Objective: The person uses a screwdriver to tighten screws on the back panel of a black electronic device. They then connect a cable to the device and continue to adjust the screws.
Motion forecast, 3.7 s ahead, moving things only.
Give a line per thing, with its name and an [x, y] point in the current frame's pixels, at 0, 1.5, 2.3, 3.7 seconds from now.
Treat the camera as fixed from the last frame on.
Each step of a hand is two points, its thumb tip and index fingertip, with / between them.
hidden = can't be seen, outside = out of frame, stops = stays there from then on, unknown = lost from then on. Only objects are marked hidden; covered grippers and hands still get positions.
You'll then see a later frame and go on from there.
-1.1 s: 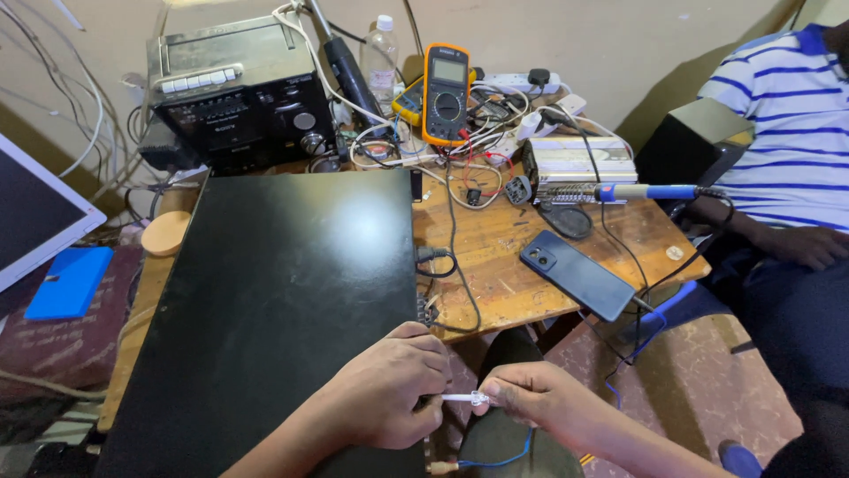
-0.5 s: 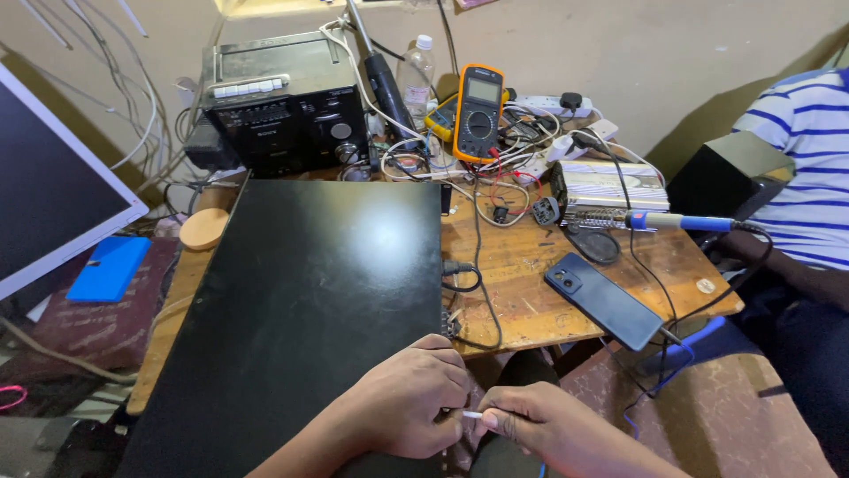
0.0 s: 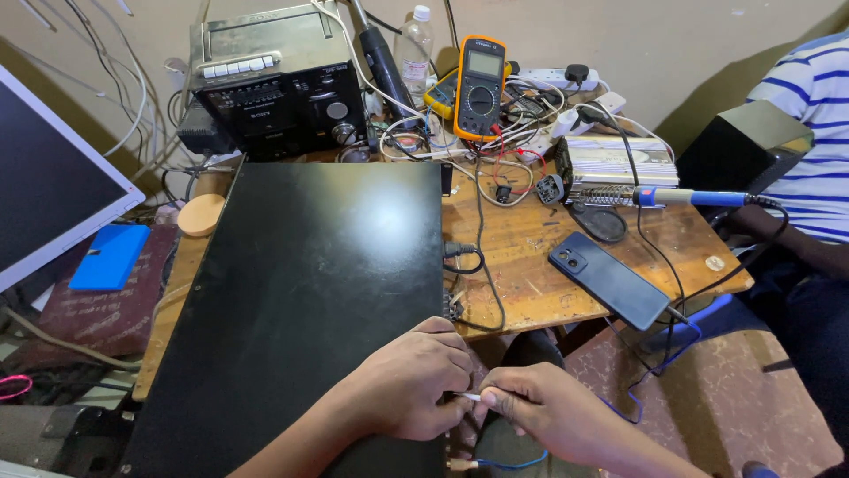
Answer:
small white screwdriver: [474, 397] [470, 395] [514, 156] [511, 282]
left hand: [474, 409]/[455, 405] [467, 409]/[452, 405] [452, 272]/[445, 280] [427, 244]/[451, 233]
right hand: [480, 400]/[483, 416] [489, 411]/[483, 403] [513, 168]/[517, 171] [473, 289]/[472, 286]

